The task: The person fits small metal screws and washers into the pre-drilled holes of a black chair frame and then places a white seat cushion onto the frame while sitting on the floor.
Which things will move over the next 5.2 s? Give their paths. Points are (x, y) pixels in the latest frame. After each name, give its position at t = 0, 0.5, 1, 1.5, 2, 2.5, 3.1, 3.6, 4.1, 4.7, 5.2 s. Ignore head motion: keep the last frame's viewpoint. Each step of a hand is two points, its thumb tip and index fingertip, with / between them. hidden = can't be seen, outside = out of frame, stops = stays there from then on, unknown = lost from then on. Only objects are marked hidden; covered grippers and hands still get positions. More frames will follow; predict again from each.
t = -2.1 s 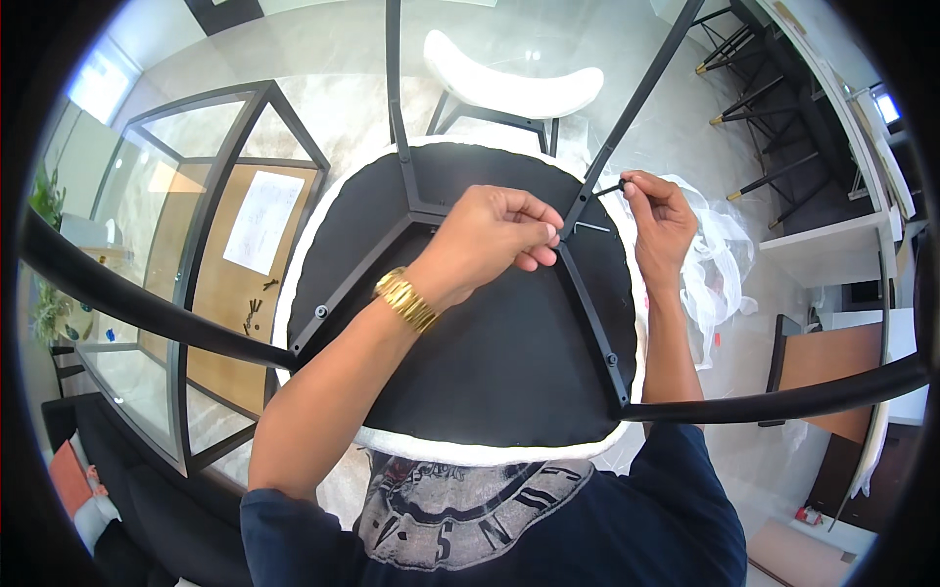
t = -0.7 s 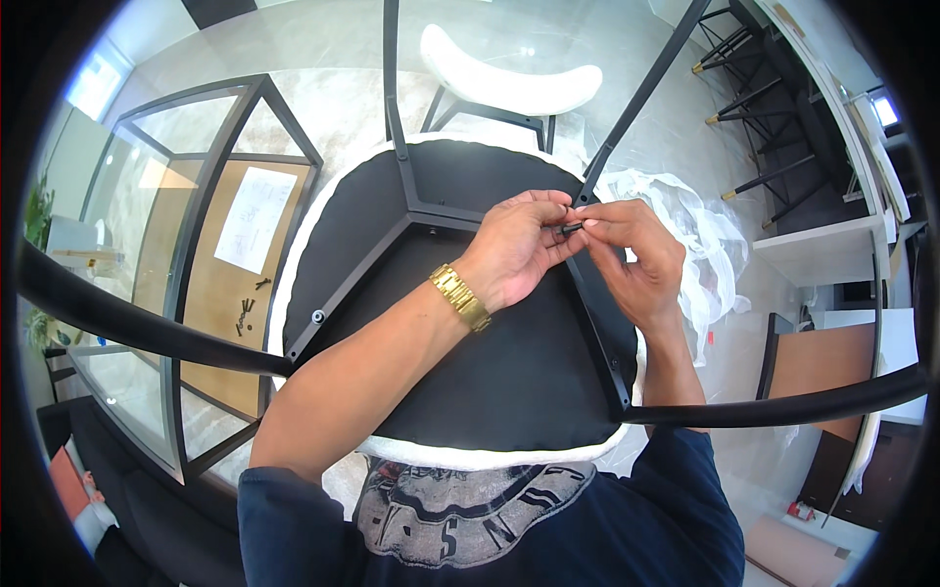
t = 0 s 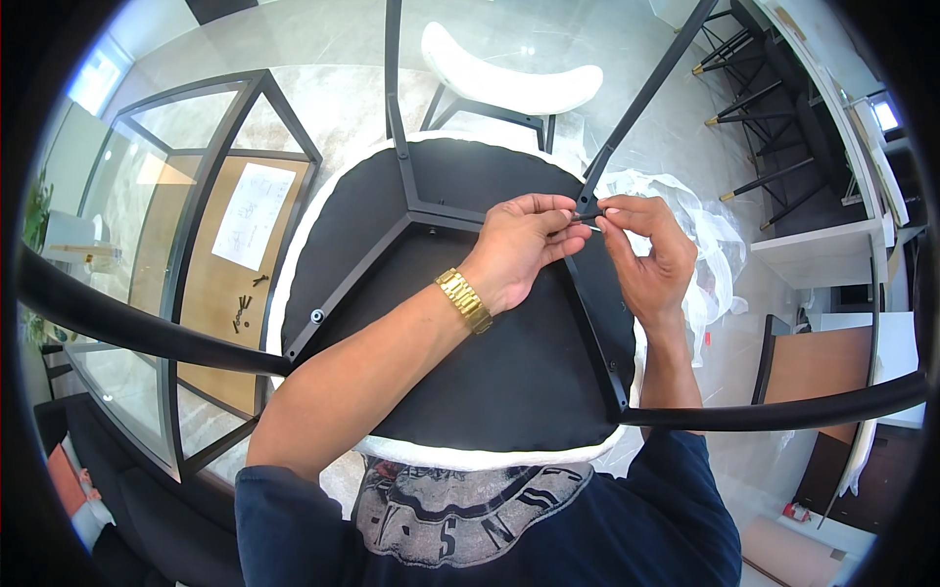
black screw: (587, 217) (588, 212) (632, 192) (660, 186) (631, 200) (607, 226) (679, 282) hidden hidden hidden hidden
black chair frame with white seat cushion: (461, 301) (461, 301) (461, 301) (461, 301) (461, 301) (461, 301) (459, 304) (475, 222) (518, 242) (502, 233) (598, 268)
left hand: (565, 212)/(569, 205) (569, 211)/(574, 206) (609, 213)/(629, 203) (506, 150)/(519, 141) (433, 124)/(451, 114) (529, 201)/(499, 182) (278, 417)/(271, 349) (340, 319)/(332, 318) (399, 421)/(386, 411) (380, 406)/(384, 381) (334, 161)/(346, 169)
right hand: (603, 223)/(612, 216) (605, 221)/(611, 217) (644, 219)/(660, 215) (673, 207)/(678, 203) (649, 210)/(653, 201) (639, 229)/(637, 210) (686, 283)/(669, 279) (680, 225)/(669, 228) (727, 215)/(720, 215) (726, 231)/(721, 229) (715, 244)/(713, 253)

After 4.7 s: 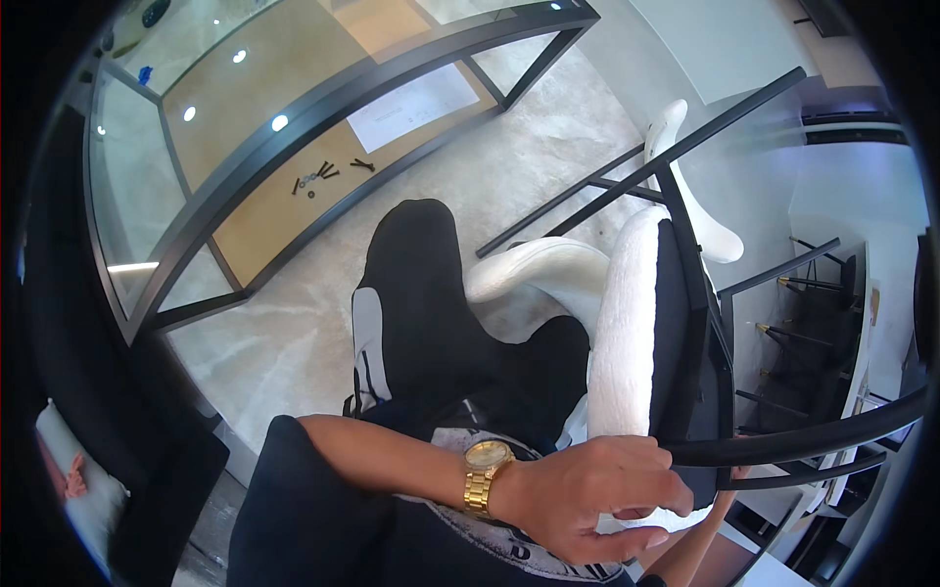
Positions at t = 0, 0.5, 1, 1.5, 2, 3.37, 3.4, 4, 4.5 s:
small metal washer: hidden hidden hidden hidden hidden (738, 381) (736, 378) (744, 395) (752, 396)
black chair frame with white seat cushion: (664, 367) (655, 403) (628, 453) (638, 471) (643, 433) (717, 479) stops
left hand: (660, 528)/(676, 513) (571, 161)/(569, 174) (594, 237)/(595, 242) (596, 244)/(594, 248) (582, 215)/(581, 217) (740, 374)/(733, 372) (739, 373)/(732, 371) (746, 390)/(741, 389) (751, 394)/(754, 390)
right hand: (740, 442)/(737, 437) (730, 447)/(723, 449) (713, 485)/(709, 486) (711, 489)/(705, 491) (710, 482)/(704, 485) (744, 429)/(750, 423) (748, 422)/(755, 417) (742, 422)/(753, 424) (724, 417)/(735, 419)

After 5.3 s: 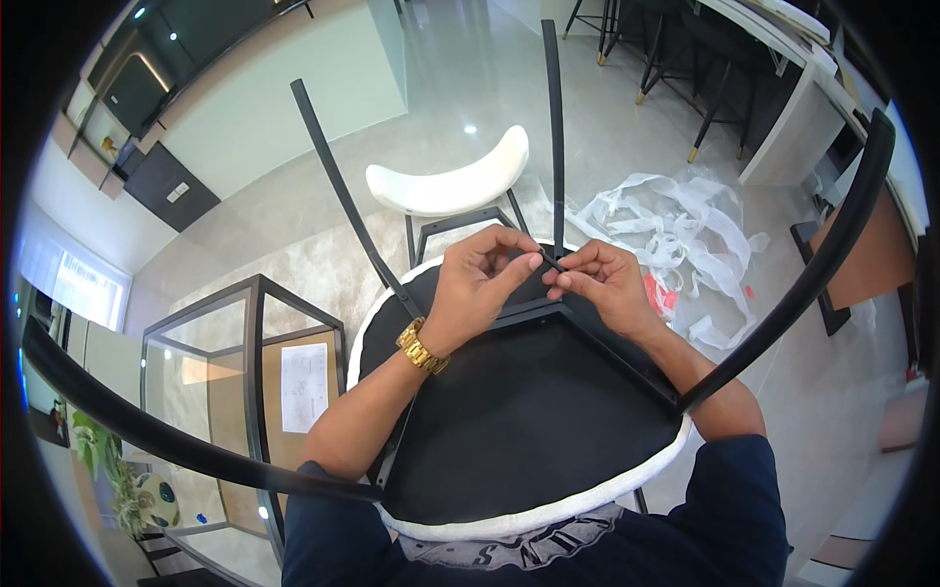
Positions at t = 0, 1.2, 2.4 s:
left hand: (534, 265)/(531, 250) (533, 255)/(541, 253) (559, 329)/(551, 221)
right hand: (564, 275)/(560, 267) (557, 277)/(547, 280) (551, 273)/(543, 270)

